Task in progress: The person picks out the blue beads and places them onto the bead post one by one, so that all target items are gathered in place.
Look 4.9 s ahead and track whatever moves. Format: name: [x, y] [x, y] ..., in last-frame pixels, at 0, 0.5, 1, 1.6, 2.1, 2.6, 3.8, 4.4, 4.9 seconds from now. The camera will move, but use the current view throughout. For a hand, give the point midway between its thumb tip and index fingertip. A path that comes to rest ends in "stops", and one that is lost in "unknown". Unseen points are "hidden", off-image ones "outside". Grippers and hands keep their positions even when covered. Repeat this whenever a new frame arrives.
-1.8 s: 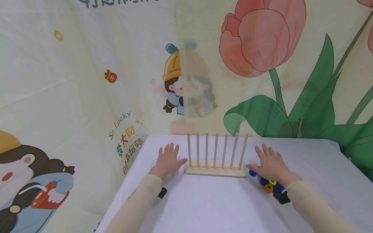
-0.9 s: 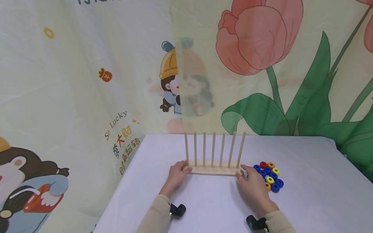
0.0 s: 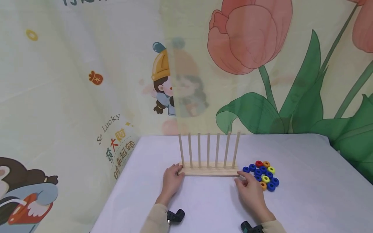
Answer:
blue bead: [275, 182] [275, 182] [275, 182] [275, 182] [276, 181] [277, 180] [263, 169] [242, 173] [228, 175]
right hand: [236, 176] [245, 173] [272, 173] [282, 182] [278, 182] [280, 181] [265, 171] [241, 173] [226, 175]

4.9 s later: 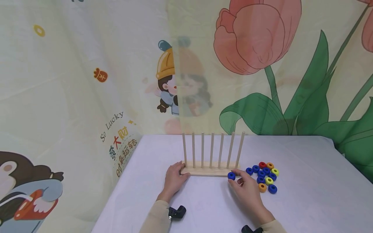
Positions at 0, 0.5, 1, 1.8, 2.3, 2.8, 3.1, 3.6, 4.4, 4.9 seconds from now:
blue bead: [231, 175] [219, 169] [207, 160] [190, 140] [184, 131] [184, 131] [184, 133] [184, 136] [186, 165] [186, 165]
right hand: [229, 176] [216, 170] [205, 160] [188, 140] [182, 132] [181, 131] [182, 133] [182, 135] [194, 143] [204, 163]

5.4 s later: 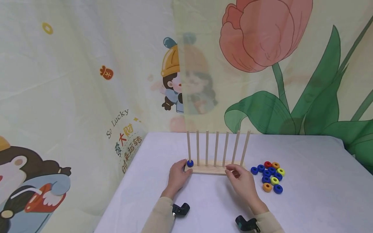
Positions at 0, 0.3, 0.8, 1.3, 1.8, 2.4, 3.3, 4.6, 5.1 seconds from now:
blue bead: [254, 170] [254, 170] [254, 170] [254, 170] [253, 171] [251, 174] [249, 172] [221, 165] [211, 153]
right hand: [226, 170] [234, 169] [249, 168] [253, 169] [251, 170] [250, 175] [247, 172] [219, 166] [208, 155]

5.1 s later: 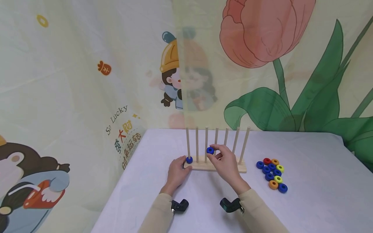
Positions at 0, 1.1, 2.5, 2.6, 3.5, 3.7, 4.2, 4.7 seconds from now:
blue bead: [210, 150] [193, 132] [187, 129] [187, 129] [190, 157] stops
right hand: [208, 152] [191, 133] [185, 129] [185, 129] [189, 130] [192, 137] [208, 157] [219, 165]

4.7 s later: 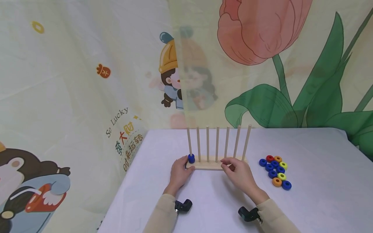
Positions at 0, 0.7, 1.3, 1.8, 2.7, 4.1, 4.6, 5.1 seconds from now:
blue bead: [286, 185] [286, 185] [286, 185] [286, 185] [287, 184] [288, 169] [270, 167] [250, 172]
right hand: [221, 165] [241, 171] [268, 168] [289, 171] [285, 185] [288, 169] [269, 166] [248, 173]

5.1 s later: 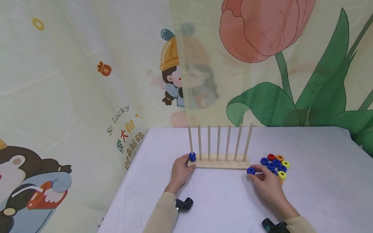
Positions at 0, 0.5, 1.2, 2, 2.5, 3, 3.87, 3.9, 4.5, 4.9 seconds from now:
blue bead: [251, 171] [239, 168] [220, 151] [198, 135] [194, 126] [189, 124] [189, 128] [189, 127] [192, 152] [192, 152]
right hand: [249, 172] [237, 169] [217, 152] [196, 135] [191, 126] [186, 123] [187, 127] [186, 127] [189, 125] [200, 138]

